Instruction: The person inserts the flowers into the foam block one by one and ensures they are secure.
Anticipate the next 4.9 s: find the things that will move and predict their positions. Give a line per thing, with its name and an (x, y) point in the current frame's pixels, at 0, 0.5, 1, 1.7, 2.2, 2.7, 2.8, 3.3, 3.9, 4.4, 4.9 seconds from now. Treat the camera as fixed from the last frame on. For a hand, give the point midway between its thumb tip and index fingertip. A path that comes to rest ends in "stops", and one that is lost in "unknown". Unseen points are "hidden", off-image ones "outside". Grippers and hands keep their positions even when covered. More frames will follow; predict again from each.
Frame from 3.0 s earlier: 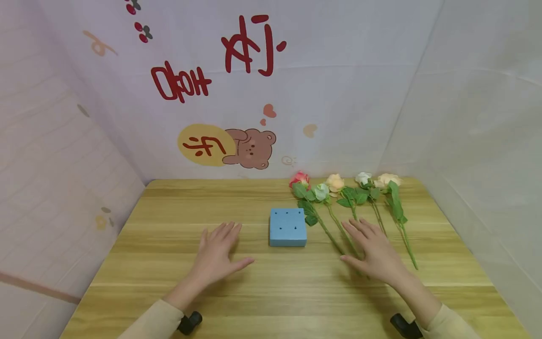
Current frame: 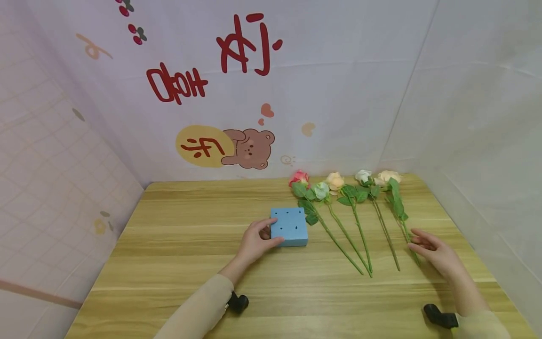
large peach rose with leafy stem: (398, 208) (398, 208) (398, 208) (393, 199) (388, 192) (361, 186) (355, 183) (334, 179) (309, 174) (293, 169) (284, 167)

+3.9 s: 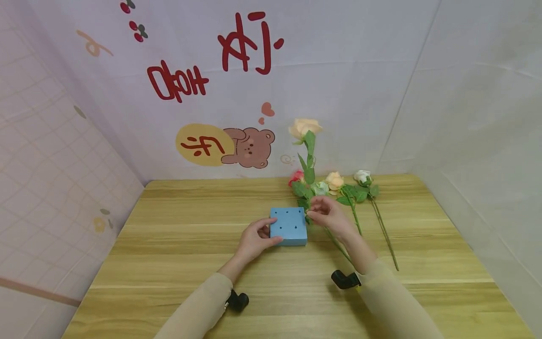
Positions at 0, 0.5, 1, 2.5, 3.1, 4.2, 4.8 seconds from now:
large peach rose with leafy stem: (309, 173) (293, 168) (284, 166) (277, 170) (278, 171) (280, 167) (280, 167)
right hand: (310, 210) (294, 205) (283, 202) (275, 201) (275, 202) (275, 201) (286, 206)

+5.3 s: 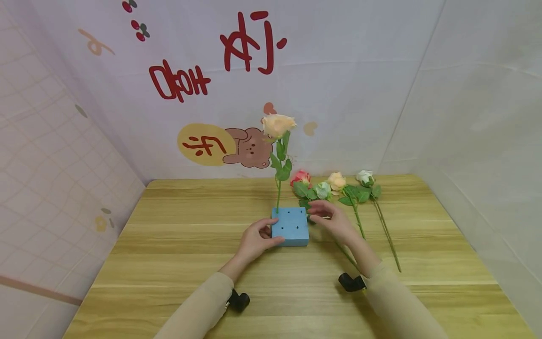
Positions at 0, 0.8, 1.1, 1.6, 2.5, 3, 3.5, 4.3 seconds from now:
light green rose: (332, 204) (332, 204) (332, 204) (332, 204) (332, 204) (332, 204) (340, 220) (342, 213)
right hand: (311, 212) (334, 225) (336, 229) (346, 231) (353, 235) (348, 237) (348, 237) (349, 231)

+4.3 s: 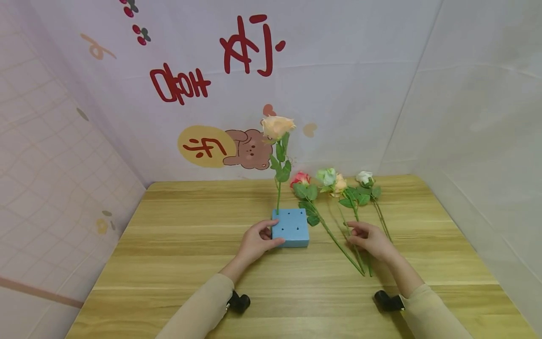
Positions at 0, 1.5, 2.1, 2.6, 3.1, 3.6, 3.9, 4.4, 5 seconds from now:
light green rose: (340, 211) (320, 168) (312, 160) (302, 157) (297, 159) (294, 163) (293, 163) (293, 165) (291, 169)
right hand: (349, 232) (319, 199) (309, 191) (298, 186) (293, 188) (290, 190) (289, 190) (289, 193) (289, 198)

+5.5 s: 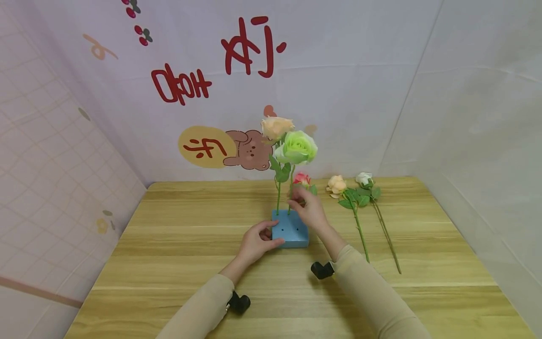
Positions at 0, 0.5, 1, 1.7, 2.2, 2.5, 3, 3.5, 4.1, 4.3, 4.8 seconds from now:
pink-red rose with leafy stem: (305, 184) (305, 184) (305, 184) (305, 184) (305, 184) (305, 184) (305, 184) (305, 184) (305, 184) (305, 184) (317, 215)
right hand: (289, 201) (288, 202) (290, 203) (300, 207) (320, 216) (328, 225) (335, 236) (337, 245) stops

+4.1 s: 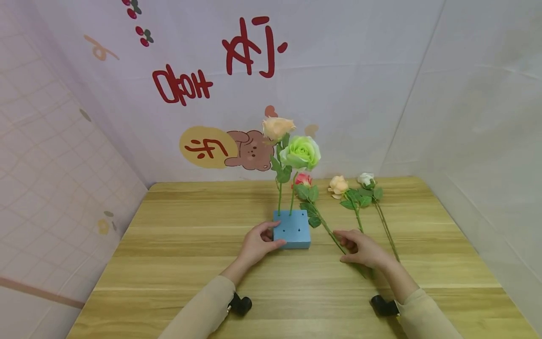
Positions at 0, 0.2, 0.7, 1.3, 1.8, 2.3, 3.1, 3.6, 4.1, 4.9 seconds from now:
pink-red rose with leafy stem: (319, 216) (319, 216) (319, 216) (317, 216) (320, 207) (330, 192) (334, 166) (335, 157) (327, 152) (321, 148)
right hand: (338, 247) (339, 247) (340, 247) (340, 247) (342, 242) (341, 228) (332, 210) (329, 203) (321, 199) (308, 193)

